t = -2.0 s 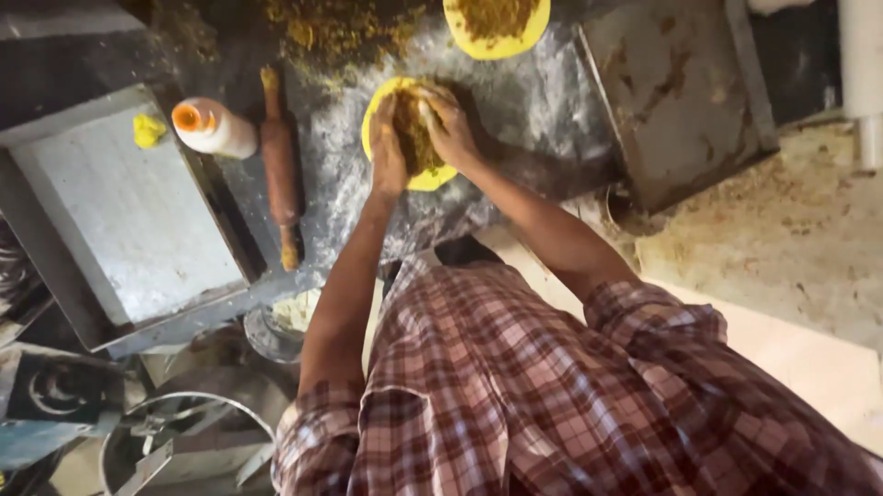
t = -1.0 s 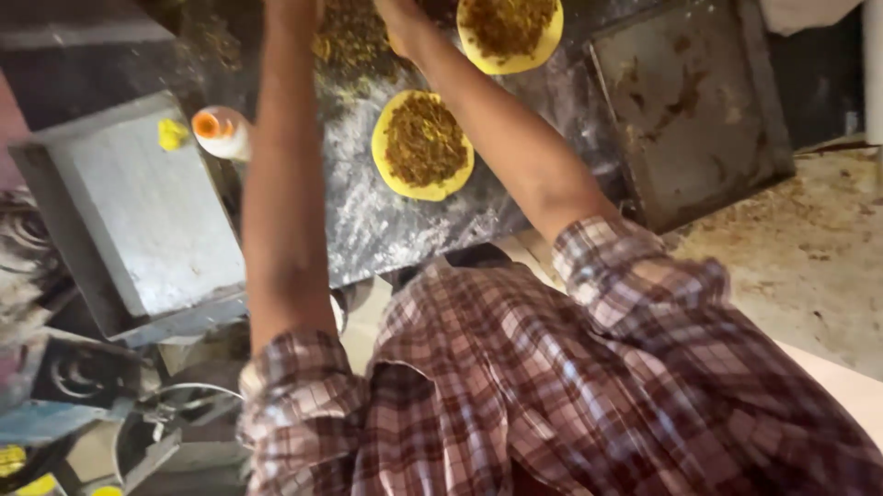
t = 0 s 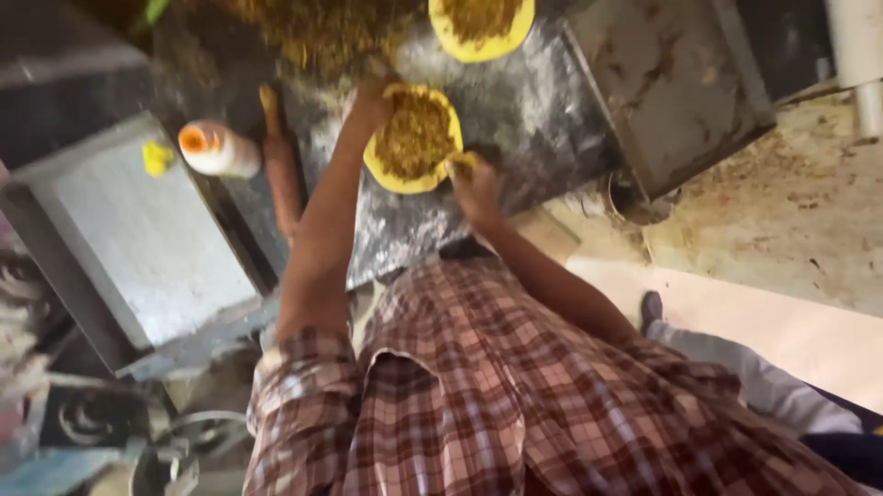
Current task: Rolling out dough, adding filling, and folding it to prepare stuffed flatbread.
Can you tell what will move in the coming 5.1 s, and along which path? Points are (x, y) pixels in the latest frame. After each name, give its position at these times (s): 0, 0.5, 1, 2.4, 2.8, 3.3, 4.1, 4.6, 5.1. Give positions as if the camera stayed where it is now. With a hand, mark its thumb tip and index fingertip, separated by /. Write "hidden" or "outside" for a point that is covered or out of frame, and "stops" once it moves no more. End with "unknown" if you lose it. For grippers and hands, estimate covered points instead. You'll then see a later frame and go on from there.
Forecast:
yellow dough round with filling: (413, 138) (398, 132) (401, 118) (393, 124) (385, 126) (384, 125) (375, 109) (368, 102) (364, 105)
left hand: (397, 92)/(397, 77) (361, 104)/(364, 98) (358, 109)/(363, 106) (357, 117)/(362, 111) (357, 125)/(358, 112) (376, 116)/(371, 109) (387, 117)/(379, 105) (375, 118)/(367, 108) (366, 113)/(353, 99)
right hand: (445, 163)/(451, 162) (446, 141)/(445, 135) (446, 110)/(445, 103) (355, 44)/(339, 33) (435, 129)/(448, 123) (402, 119)/(407, 114) (399, 101)/(384, 90) (362, 47)/(335, 20) (389, 102)/(367, 105)

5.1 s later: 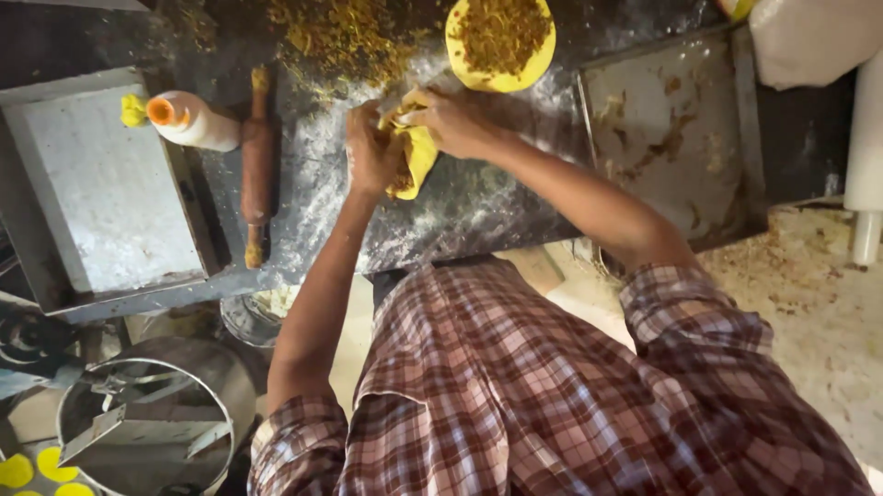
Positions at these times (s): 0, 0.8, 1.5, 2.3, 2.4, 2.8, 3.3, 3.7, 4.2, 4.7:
yellow dough round with filling: (413, 149) (403, 168) (428, 154) (437, 141) (437, 146) (437, 141) (444, 143) (439, 145) (413, 177) (408, 160)
left hand: (397, 132)/(387, 115) (399, 139)/(398, 124) (426, 120)/(438, 109) (434, 109)/(434, 107) (433, 109)/(432, 108) (437, 104)/(433, 99) (435, 106)/(447, 89) (423, 115)/(447, 85) (413, 199)/(372, 171) (402, 184)/(386, 148)
right hand: (423, 124)/(400, 122) (422, 134)/(402, 126) (462, 131)/(436, 116) (451, 119)/(449, 105) (458, 122)/(449, 106) (455, 114)/(449, 100) (441, 123)/(448, 112) (443, 113)/(447, 104) (401, 169)/(382, 177) (418, 153)/(417, 140)

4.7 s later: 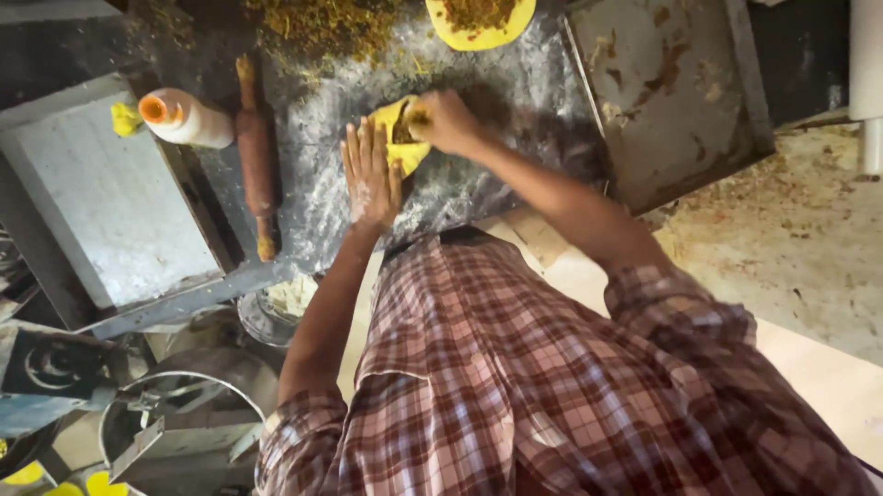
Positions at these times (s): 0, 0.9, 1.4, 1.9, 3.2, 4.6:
yellow dough round with filling: (400, 135) (410, 144) (414, 149) (426, 147) (433, 145) (372, 133)
left hand: (395, 160)/(376, 124) (406, 152)/(397, 115) (412, 151)/(413, 117) (425, 152)/(434, 116) (432, 143)/(422, 103) (336, 136)/(357, 114)
right hand: (409, 127)/(407, 114) (441, 126)/(416, 118) (442, 146)/(420, 132) (449, 148)/(438, 134) (442, 141)/(438, 128) (479, 114)/(469, 99)

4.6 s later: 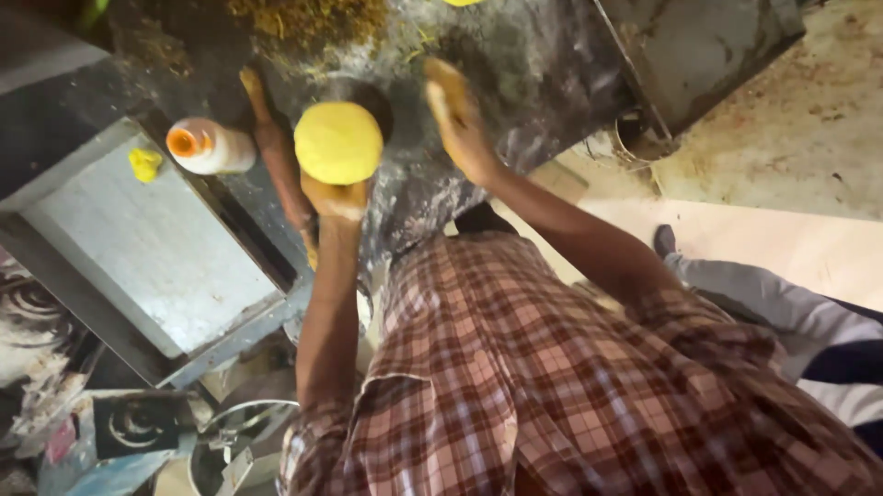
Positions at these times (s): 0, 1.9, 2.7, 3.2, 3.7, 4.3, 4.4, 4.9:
yellow dough round with filling: (338, 142) (410, 136) (301, 250) (365, 184) (402, 139) (401, 163) (392, 153) (391, 142)
left hand: (302, 153)/(318, 126) (406, 157)/(395, 127) (279, 273)/(277, 231) (319, 191)/(347, 160) (330, 169)/(346, 136) (357, 191)/(354, 167) (327, 170)/(335, 138) (344, 188)/(349, 160)
right hand: (434, 102)/(424, 88) outside outside (436, 132)/(429, 118) (395, 106)/(400, 86) (395, 117)/(381, 93) (405, 133)/(400, 99) (394, 95)/(389, 80)

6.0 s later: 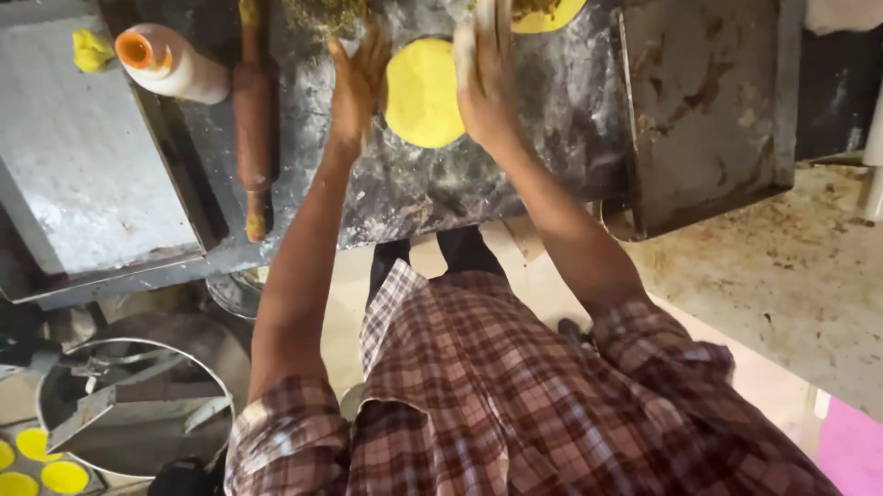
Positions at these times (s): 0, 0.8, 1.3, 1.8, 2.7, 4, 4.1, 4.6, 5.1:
yellow dough round with filling: (428, 92) (428, 107) (421, 74) (411, 90) (423, 84) (416, 104) (404, 96) (400, 91) (412, 103)
left hand: (334, 50)/(372, 27) (329, 63)/(365, 35) (333, 117)/(352, 79) (329, 115)/(351, 86) (337, 138)/(361, 104) (323, 142)/(344, 107) (325, 145)/(346, 113) (317, 136)/(334, 101) (322, 142)/(340, 102)
right hand: (462, 43)/outside (438, 54)/(440, 34) (399, 27)/(416, 18) unknown

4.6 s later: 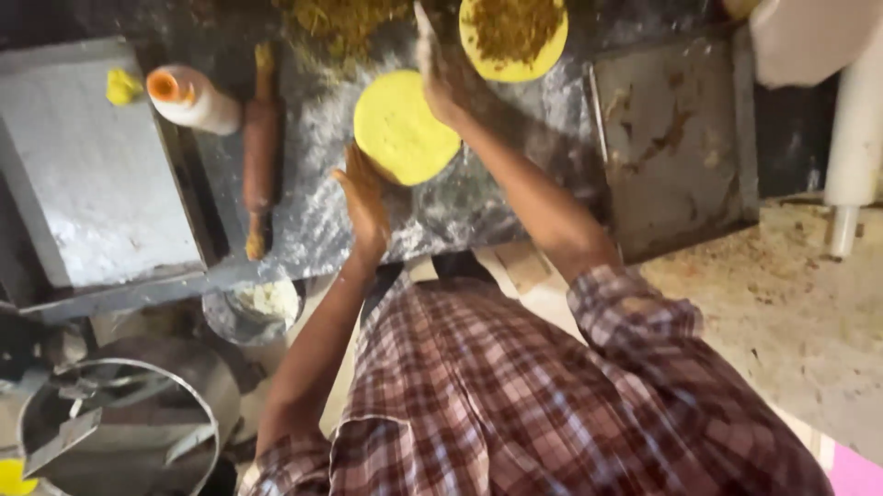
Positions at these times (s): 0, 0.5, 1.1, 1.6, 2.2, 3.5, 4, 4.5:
yellow dough round with filling: (407, 127) (417, 137) (416, 142) (422, 132) (440, 131) (704, 218) (774, 220) (774, 220)
yellow dough round with filling: (513, 33) (513, 33) (513, 33) (513, 33) (513, 33) (513, 33) (588, 54) (573, 63)
left hand: (329, 164)/(346, 134) (334, 170)/(351, 134) (341, 170)/(365, 148) (421, 211)/(400, 168) (428, 135)/(418, 127) (665, 184)/(673, 168) (569, 62)/(568, 60) (571, 73)/(572, 70)
right hand: (404, 51)/(407, 21) (400, 102)/(409, 56) (370, 41)/outside (402, 105)/(399, 72) (460, 134)/(467, 119) (758, 205)/(783, 183) unknown

